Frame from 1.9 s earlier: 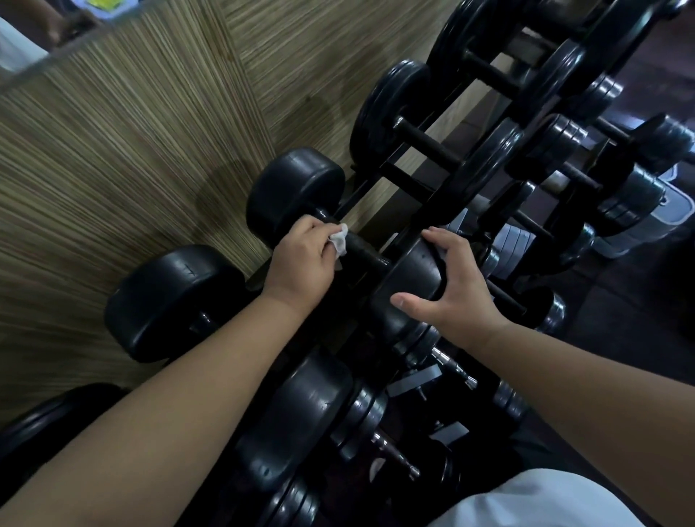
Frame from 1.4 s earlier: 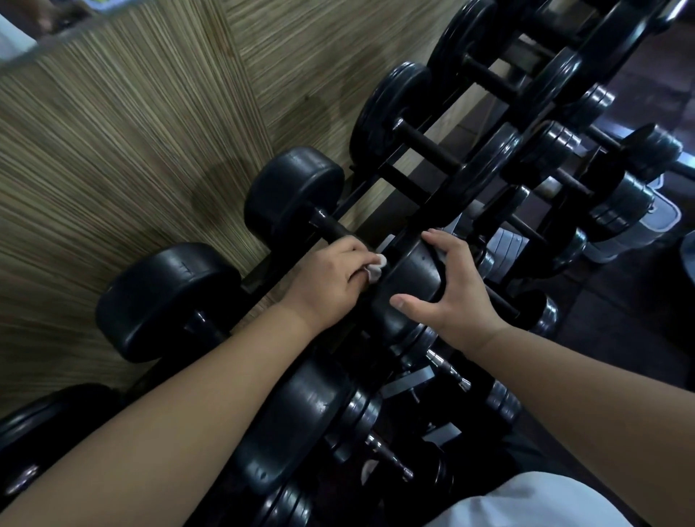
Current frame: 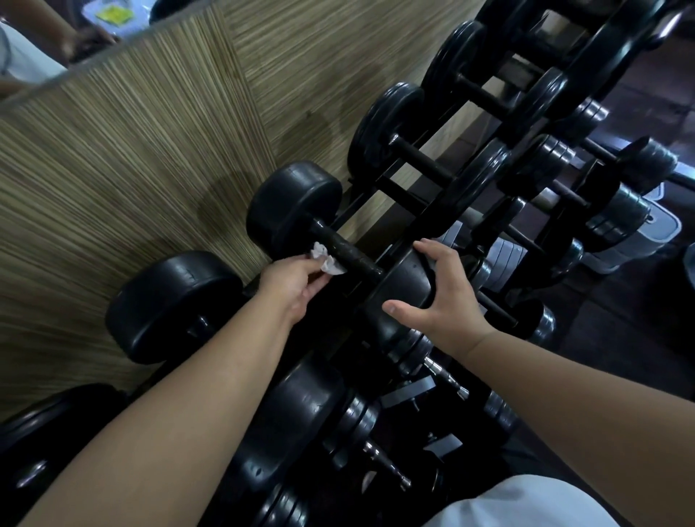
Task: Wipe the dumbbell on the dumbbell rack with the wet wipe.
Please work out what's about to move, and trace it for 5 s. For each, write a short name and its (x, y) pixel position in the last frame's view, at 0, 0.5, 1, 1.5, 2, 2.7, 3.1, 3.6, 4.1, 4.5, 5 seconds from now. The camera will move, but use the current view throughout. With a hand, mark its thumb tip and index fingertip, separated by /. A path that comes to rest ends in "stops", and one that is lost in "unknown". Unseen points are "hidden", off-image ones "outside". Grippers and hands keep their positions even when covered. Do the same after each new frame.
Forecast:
white wet wipe: (326, 260) (304, 264) (305, 336) outside outside (539, 171) (487, 105) (487, 96) (445, 129) (415, 137) (420, 151)
left hand: (326, 260)/(327, 255) (304, 265)/(296, 254) (305, 326)/(302, 327) outside outside (540, 166)/(537, 166) (489, 91)/(486, 98) (483, 101)/(465, 107) (450, 141)/(457, 152) (449, 158)/(454, 187) (443, 164)/(453, 188)
right hand: (387, 303)/(416, 242) (390, 304)/(419, 241) (429, 321)/(430, 269) outside outside (655, 140)/(628, 119) (565, 106)/(542, 95) (517, 88)/(483, 73) (448, 123)/(445, 122) (419, 131)/(407, 125) (419, 150)/(416, 151)

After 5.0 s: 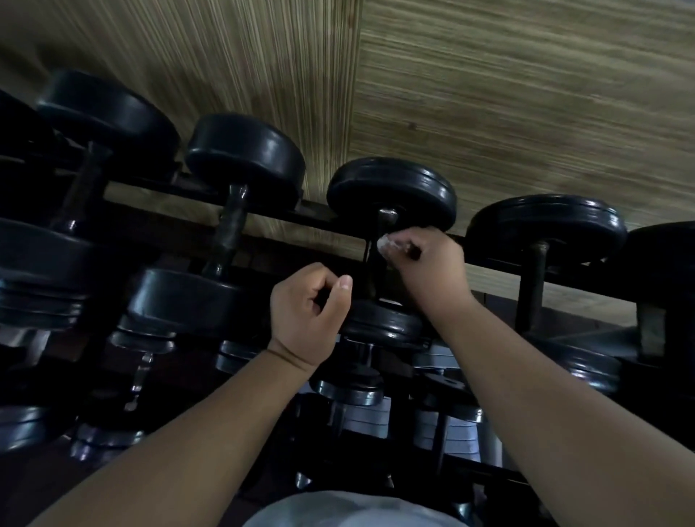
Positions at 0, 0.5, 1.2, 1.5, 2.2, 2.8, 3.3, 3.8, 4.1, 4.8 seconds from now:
white wet wipe: (387, 247) (391, 255) (379, 248) (373, 240) (360, 251) (366, 270) (386, 244) (394, 235) (391, 246) (550, 277)
left hand: (340, 270)/(336, 301) (337, 271)/(334, 302) (338, 270)/(333, 302) (339, 269)/(334, 301) (342, 269)/(335, 299) (340, 268)/(335, 298) (337, 271)/(329, 304) (337, 273)/(331, 301) (337, 272)/(330, 302) (373, 278)/(351, 299)
right hand: (386, 245)/(385, 244) (391, 253)/(395, 266) (377, 248)/(380, 238) (384, 245)/(374, 229) (374, 249)/(359, 246) (380, 276)/(367, 272) (393, 247)/(398, 249) (400, 243)/(402, 243) (391, 249)/(398, 251) (557, 281)/(566, 283)

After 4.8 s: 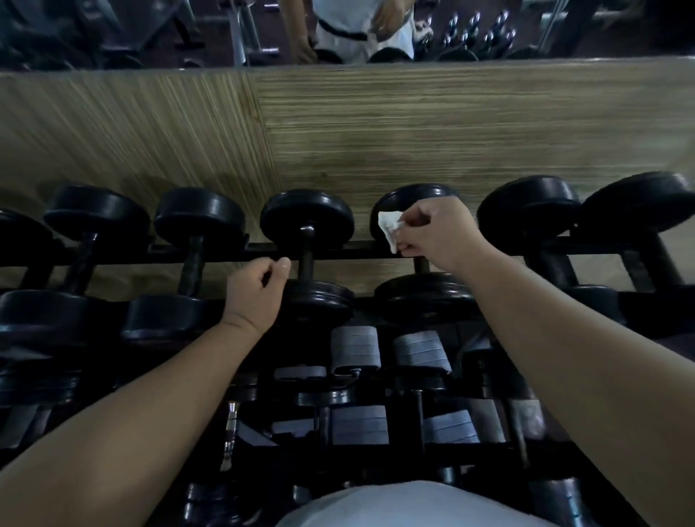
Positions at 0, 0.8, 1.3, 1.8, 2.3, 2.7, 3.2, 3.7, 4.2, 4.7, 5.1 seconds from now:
white wet wipe: (390, 228) (515, 266) (523, 286) (467, 247) (425, 232) (426, 250) (423, 266) (420, 262) (421, 258) (417, 246) (415, 260)
left hand: (284, 258)/(282, 285) (442, 280)/(428, 272) (431, 276)/(421, 274) (434, 274)/(417, 284) (430, 271)/(417, 282) (430, 279)/(413, 284) (429, 275)/(410, 281) (428, 270)/(412, 282) (418, 258)/(417, 279) stops
right hand: (396, 230)/(399, 228) (525, 271)/(529, 269) (532, 293)/(536, 288) (473, 251)/(475, 247) (433, 224)/(430, 224) (431, 258)/(426, 248) (431, 272)/(426, 272) (426, 269)/(420, 262) (428, 263)/(422, 259) (422, 247)/(418, 248) (421, 261)/(415, 257)

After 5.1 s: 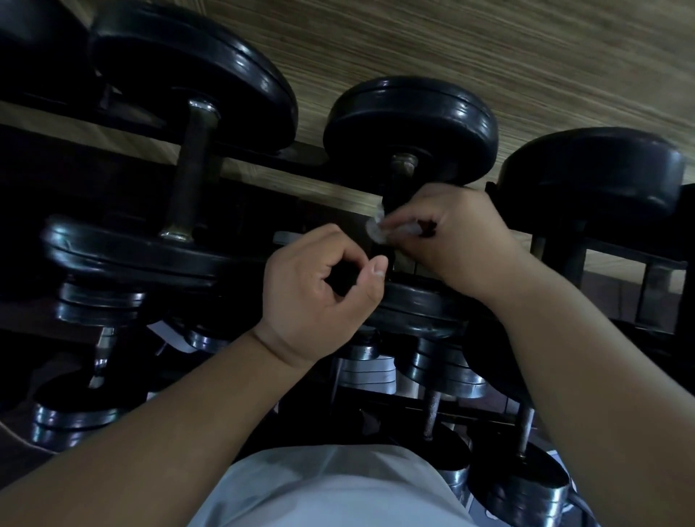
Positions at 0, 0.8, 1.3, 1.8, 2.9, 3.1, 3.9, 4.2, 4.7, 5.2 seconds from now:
white wet wipe: (380, 226) (400, 223) (440, 228) (665, 290) outside outside outside (619, 257) (577, 291) (591, 255)
left hand: (373, 249)/(361, 275) (373, 248)/(356, 274) (379, 249)/(362, 288) (467, 296)/(453, 316) (660, 456)/(665, 423) (663, 411)/(659, 345) (633, 393)/(587, 336) (634, 387)/(582, 330) (628, 383)/(581, 330) (627, 380)/(581, 332)
right hand: (388, 232)/(382, 220) (399, 224)/(398, 221) (439, 230)/(442, 229) (677, 289)/(675, 286) outside outside outside (634, 255)/(622, 249) (578, 290)/(581, 293) (585, 279)/(581, 264)

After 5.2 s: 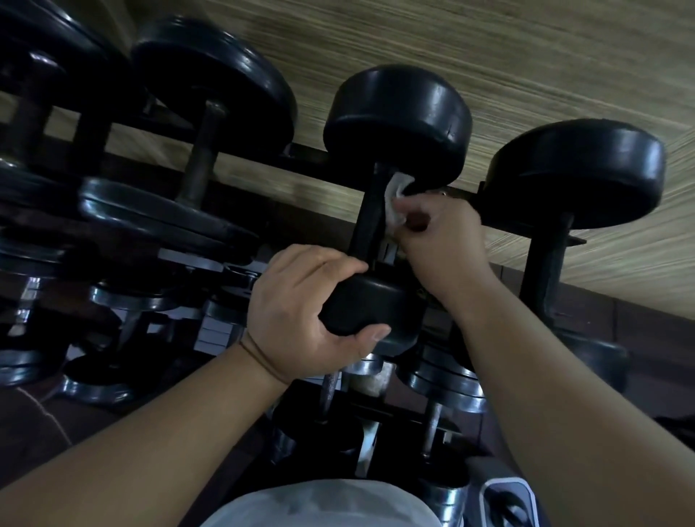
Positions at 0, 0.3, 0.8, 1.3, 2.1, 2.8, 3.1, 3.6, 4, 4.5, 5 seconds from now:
white wet wipe: (395, 199) (391, 217) (385, 196) (360, 196) (393, 229) (383, 239) (392, 196) (394, 199) (399, 250) (548, 303) (570, 296)
left hand: (384, 310)/(355, 265) (382, 307)/(354, 263) (383, 306)/(353, 264) (386, 305)/(355, 261) (382, 305)/(352, 263) (379, 307)/(354, 265) (379, 307)/(354, 266) (380, 308)/(355, 266) (378, 310)/(358, 270) (531, 320)/(572, 262) (584, 283)/(581, 274)
right hand: (393, 224)/(389, 209) (392, 225)/(390, 208) (388, 208)/(380, 191) (369, 195)/(358, 199) (399, 224)/(390, 222) (380, 227)/(385, 220) (394, 176)/(400, 172) (394, 188)/(397, 187) (391, 244)/(403, 244) (558, 282)/(604, 270) (589, 345)/(613, 337)

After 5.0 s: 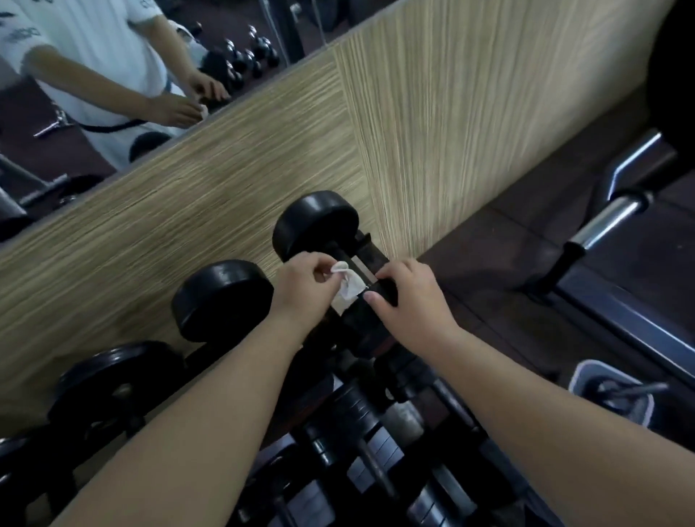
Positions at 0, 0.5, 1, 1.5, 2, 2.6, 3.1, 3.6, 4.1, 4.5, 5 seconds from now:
white wet wipe: (347, 281) (346, 267) (364, 291) (361, 291) (344, 285) (339, 264) (351, 269) (343, 297) (349, 309) (464, 376) outside
left hand: (344, 272)/(339, 270) (338, 256)/(343, 248) (365, 289)/(367, 291) (363, 282)/(362, 283) (339, 278)/(339, 277) (331, 258)/(333, 256) (340, 262)/(343, 263) (340, 292)/(338, 291) (344, 305)/(343, 301) (457, 364)/(458, 363) outside
right hand: (369, 293)/(377, 277) (369, 296)/(387, 280) (373, 297)/(389, 280) (375, 296)/(391, 280) (376, 296)/(390, 280) (376, 296)/(390, 279) (378, 296)/(390, 280) (371, 300)/(387, 278) (409, 339)/(418, 319) (539, 437)/(553, 421) outside

